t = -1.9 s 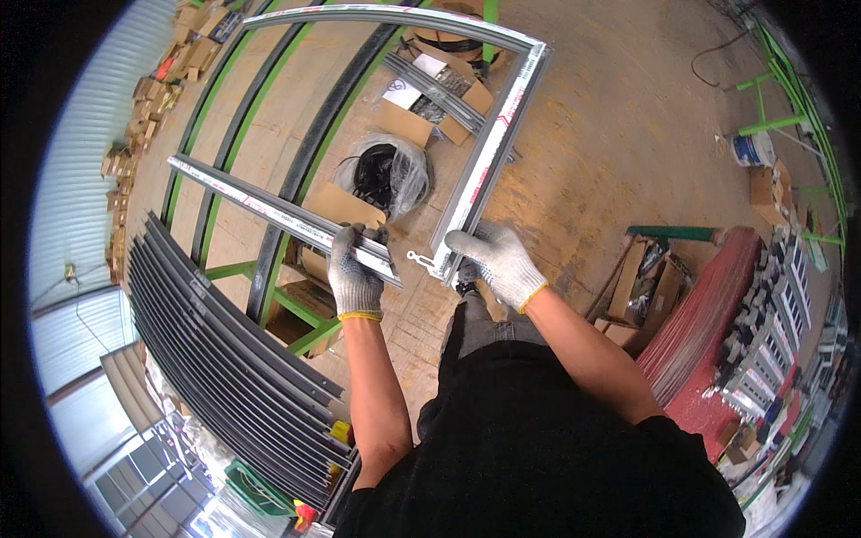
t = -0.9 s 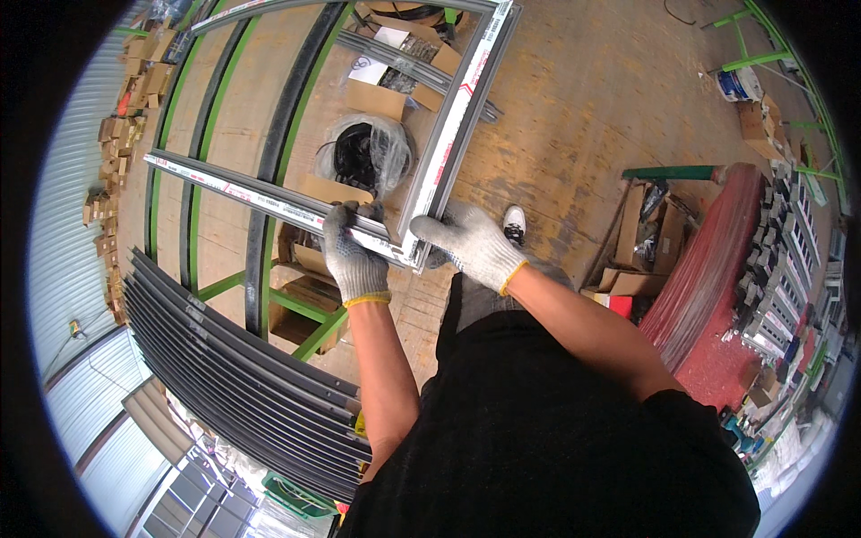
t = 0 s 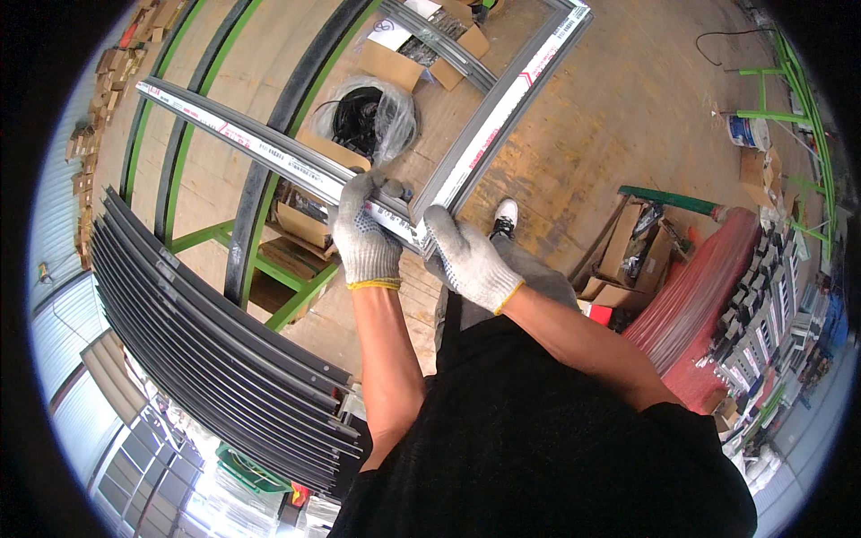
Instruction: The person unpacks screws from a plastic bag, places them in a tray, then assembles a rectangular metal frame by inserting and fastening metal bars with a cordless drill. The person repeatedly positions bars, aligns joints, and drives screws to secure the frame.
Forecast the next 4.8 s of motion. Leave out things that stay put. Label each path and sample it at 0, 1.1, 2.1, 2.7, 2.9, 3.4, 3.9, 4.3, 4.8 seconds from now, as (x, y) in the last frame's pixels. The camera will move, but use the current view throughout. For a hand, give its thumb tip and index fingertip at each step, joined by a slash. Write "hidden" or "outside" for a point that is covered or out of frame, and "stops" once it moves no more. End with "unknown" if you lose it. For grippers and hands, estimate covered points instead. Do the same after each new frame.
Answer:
L-shaped metal frame section: (506, 113) (504, 115) (492, 86) (476, 74) (476, 76) (586, 44) hidden hidden hidden
long metal bar with white tape: (266, 148) (262, 148) (242, 143) (225, 136) (219, 136) hidden hidden hidden hidden
left hand: (363, 176)/(360, 173) (318, 180)/(339, 162) (376, 213)/(415, 211) (358, 225)/(392, 231) (354, 231)/(389, 241) (336, 201)/(365, 182) (526, 179)/(529, 157) (626, 264)/(619, 239) (654, 350)/(652, 326)
right hand: (433, 211)/(425, 244) (431, 210)/(424, 236) (440, 159)/(461, 140) outside outside outside (600, 289)/(595, 286) (662, 415)/(651, 407) (694, 431)/(686, 443)

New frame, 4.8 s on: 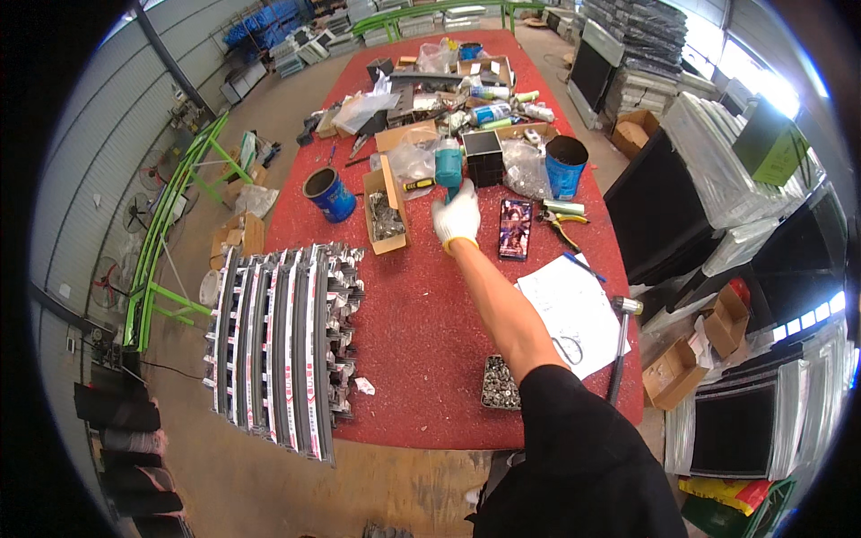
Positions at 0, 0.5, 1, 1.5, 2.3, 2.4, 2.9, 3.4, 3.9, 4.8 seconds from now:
teal cordless drill: (448, 171) (429, 199) (691, 416) (677, 463) (690, 407) (685, 405) (555, 453) outside outside outside
handful of screws: hidden hidden hidden hidden (501, 378) (496, 378) (421, 501) outside outside outside
left hand: (389, 531)/(382, 517) (426, 485)/(419, 481) (525, 383)/(516, 366) (528, 372)/(523, 362) (498, 353)/(503, 349) (484, 354)/(497, 352) (408, 489)/(408, 474) outside outside outside
right hand: (438, 200)/(463, 182) (410, 213)/(409, 196) (669, 409)/(686, 368) (661, 459)/(677, 429) (663, 411)/(670, 381) (657, 414)/(664, 383) (548, 460)/(539, 443) (397, 536)/(376, 536) outside outside

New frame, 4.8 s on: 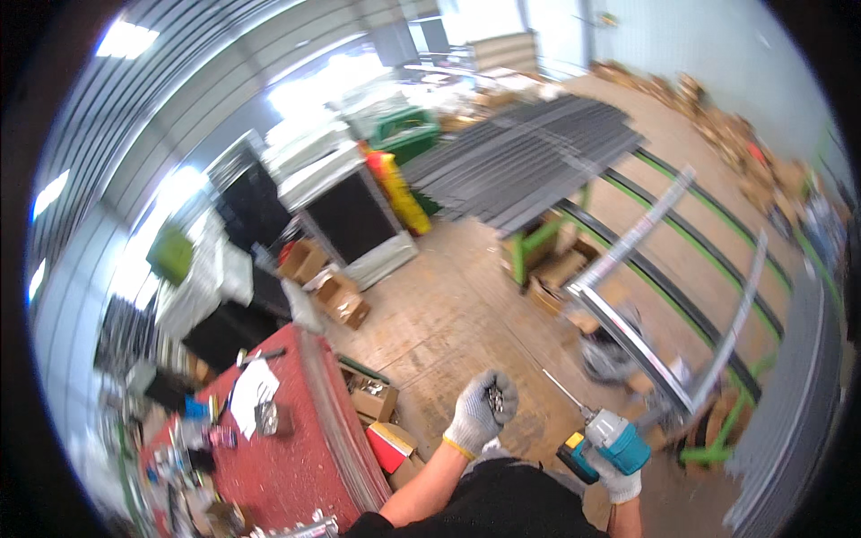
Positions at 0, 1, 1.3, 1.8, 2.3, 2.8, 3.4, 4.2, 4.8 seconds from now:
teal cordless drill: (608, 444) (279, 491) (275, 492) (277, 489) (277, 489) (277, 489) (277, 489) (277, 491) (317, 451)
handful of screws: (495, 399) (366, 523) (364, 517) hidden hidden hidden hidden (415, 493) (418, 523)
left hand: (489, 370)/(496, 385) (341, 528)/(360, 526) (345, 532)/(363, 524) (378, 514)/(391, 501) (392, 508)/(401, 495) (390, 512)/(404, 498) (395, 513)/(410, 498) (404, 505)/(403, 498) (398, 507)/(410, 501)
right hand: (585, 447)/(587, 432) (304, 500)/(286, 498) (297, 497)/(288, 502) (226, 437)/(213, 412) (229, 450)/(211, 424) (229, 450)/(211, 424) (229, 451)/(213, 425) (305, 488)/(287, 493) (350, 480)/(324, 469)

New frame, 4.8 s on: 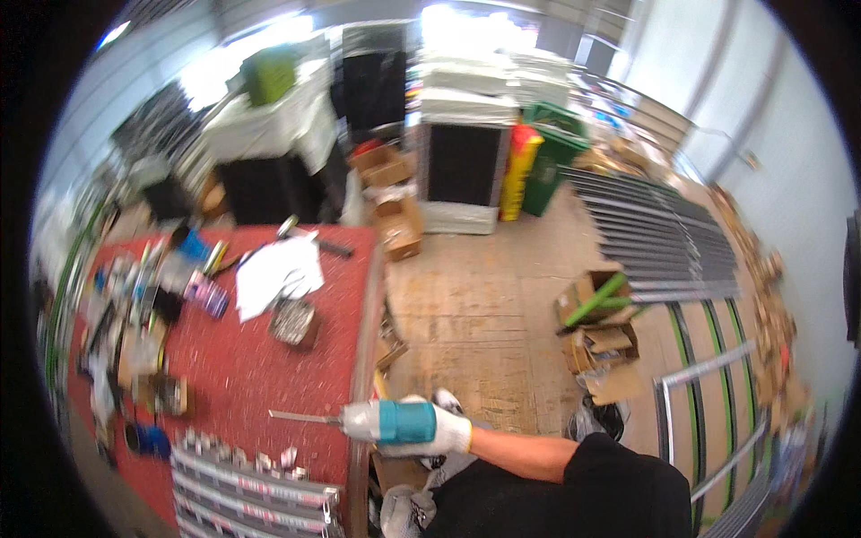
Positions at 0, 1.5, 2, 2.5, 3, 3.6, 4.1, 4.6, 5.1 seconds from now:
teal cordless drill: (390, 422) outside outside (660, 533) outside outside outside outside outside
handful of screws: (418, 516) hidden (613, 497) (605, 481) (620, 485) (623, 499) (606, 501) (610, 494) hidden
left hand: (406, 493)/(417, 489) (613, 488)/(605, 492) (633, 484)/(624, 489) (625, 465)/(619, 467) (635, 463)/(635, 471) (642, 480)/(635, 483) (627, 479)/(616, 491) (629, 478)/(620, 485) (625, 488)/(613, 493)
right hand: (386, 454)/(362, 430) outside outside/(648, 536) (633, 528)/(647, 515) outside/(633, 525) outside outside/(617, 537) outside/(611, 528) outside/(619, 533)

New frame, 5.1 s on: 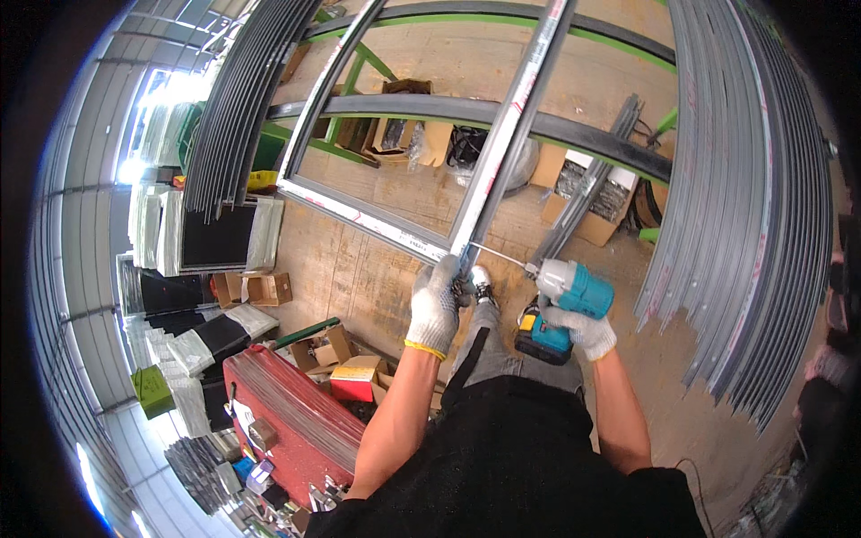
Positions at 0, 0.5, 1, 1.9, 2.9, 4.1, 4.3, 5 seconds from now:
L-shaped metal frame section: (363, 218) (360, 219) (363, 219) (362, 218) (408, 238) (408, 238) (408, 238) (375, 203)
teal cordless drill: (569, 296) (580, 295) (574, 300) (590, 301) (469, 391) (356, 351) (356, 350) (409, 300)
handful of screws: hidden hidden hidden hidden hidden hidden (351, 240) (446, 179)
left hand: (449, 255)/(457, 265) (465, 256)/(473, 266) (460, 255)/(470, 265) (445, 269)/(458, 279) (410, 217)/(420, 251) (385, 216)/(383, 240) (389, 226)/(390, 239) (502, 171)/(477, 188)
right hand: (544, 315)/(546, 275) (555, 314)/(554, 291) (549, 316)/(553, 285) (568, 320)/(573, 284) (444, 361)/(474, 356) (344, 331)/(355, 334) (341, 330)/(352, 334) (385, 285)/(412, 289)

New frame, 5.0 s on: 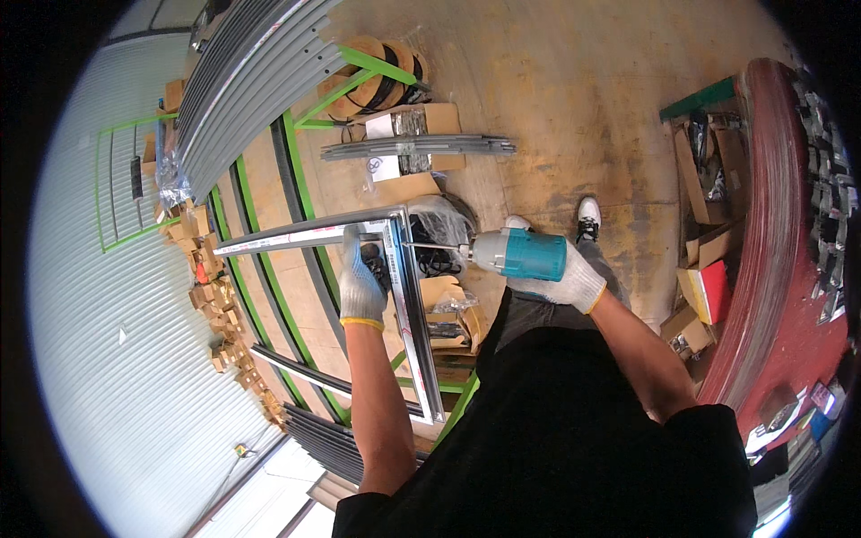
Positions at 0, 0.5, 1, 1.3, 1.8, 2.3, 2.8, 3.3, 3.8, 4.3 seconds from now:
L-shaped metal frame section: (414, 323) (415, 323) (412, 318) (410, 317) (410, 313) (403, 310) (395, 310) (349, 291) stops
teal cordless drill: (519, 256) (509, 267) (509, 249) (510, 244) (515, 253) (512, 255) (518, 256) (592, 222) (517, 119) (466, 124)
handful of screws: (375, 266) hidden hidden hidden hidden hidden hidden hidden hidden (451, 246)
left hand: (343, 226)/(372, 238) (362, 211)/(378, 212) (362, 212)/(377, 214) (365, 213)/(377, 214) (367, 216)/(381, 217) (364, 216)/(377, 216) (365, 219)/(382, 216) (364, 269)/(379, 274) (398, 305)/(412, 298) (426, 270)/(433, 251)
right hand: (509, 288)/(506, 257) (494, 293)/(496, 268) (497, 277)/(496, 255) (500, 274)/(496, 248) (506, 277)/(504, 246) (505, 277)/(502, 249) (514, 248)/(502, 238) (572, 244)/(567, 217) (518, 156)/(494, 129) (486, 148)/(455, 145)

